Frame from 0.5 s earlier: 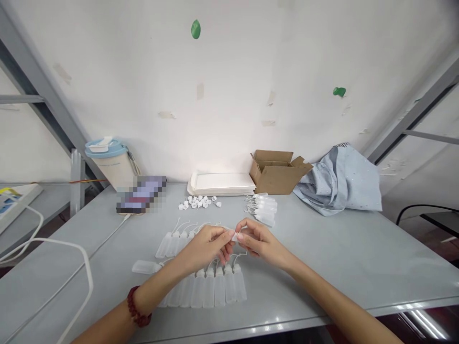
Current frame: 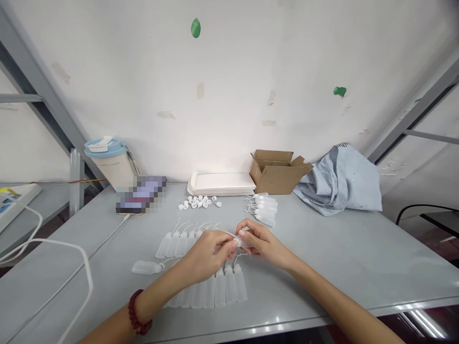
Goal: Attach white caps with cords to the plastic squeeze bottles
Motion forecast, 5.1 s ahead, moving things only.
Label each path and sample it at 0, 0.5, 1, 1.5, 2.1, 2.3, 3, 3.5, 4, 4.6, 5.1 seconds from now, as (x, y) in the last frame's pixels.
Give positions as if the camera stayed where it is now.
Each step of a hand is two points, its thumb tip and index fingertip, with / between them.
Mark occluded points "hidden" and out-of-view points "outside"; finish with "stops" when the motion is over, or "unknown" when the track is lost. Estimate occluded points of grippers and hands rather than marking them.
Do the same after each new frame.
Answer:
translucent squeeze bottle with corded white cap: (242, 240) (238, 232) (238, 231) (239, 232) (239, 233) (240, 235) (240, 233) (241, 234) (240, 235) (244, 222) (267, 204)
left hand: (238, 240)/(235, 259) (232, 230)/(232, 243) (233, 230)/(232, 247) (231, 237)/(228, 249) (233, 236)/(225, 256) (232, 242)/(227, 251) (233, 233)/(228, 255) (233, 239)/(227, 249) (231, 235)/(228, 253) (219, 223)/(216, 233) (181, 204)/(184, 202)
right hand: (240, 230)/(240, 238) (240, 228)/(238, 231) (241, 231)/(235, 230) (244, 227)/(238, 236) (244, 227)/(238, 237) (242, 225)/(242, 240) (245, 226)/(238, 236) (242, 224)/(245, 241) (244, 225)/(240, 239) (248, 214)/(248, 225) (265, 205)/(265, 203)

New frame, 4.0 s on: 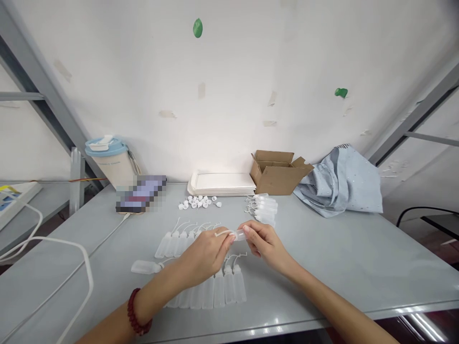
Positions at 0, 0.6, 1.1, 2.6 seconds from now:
translucent squeeze bottle with corded white cap: (240, 235) (244, 222) (267, 205) (267, 205)
left hand: (231, 235)/(227, 253) (219, 223)/(215, 234) (181, 204)/(184, 202) (199, 209)/(202, 207)
right hand: (244, 226)/(240, 239) (248, 215)/(248, 225) (265, 206)/(265, 203) (249, 237)/(256, 245)

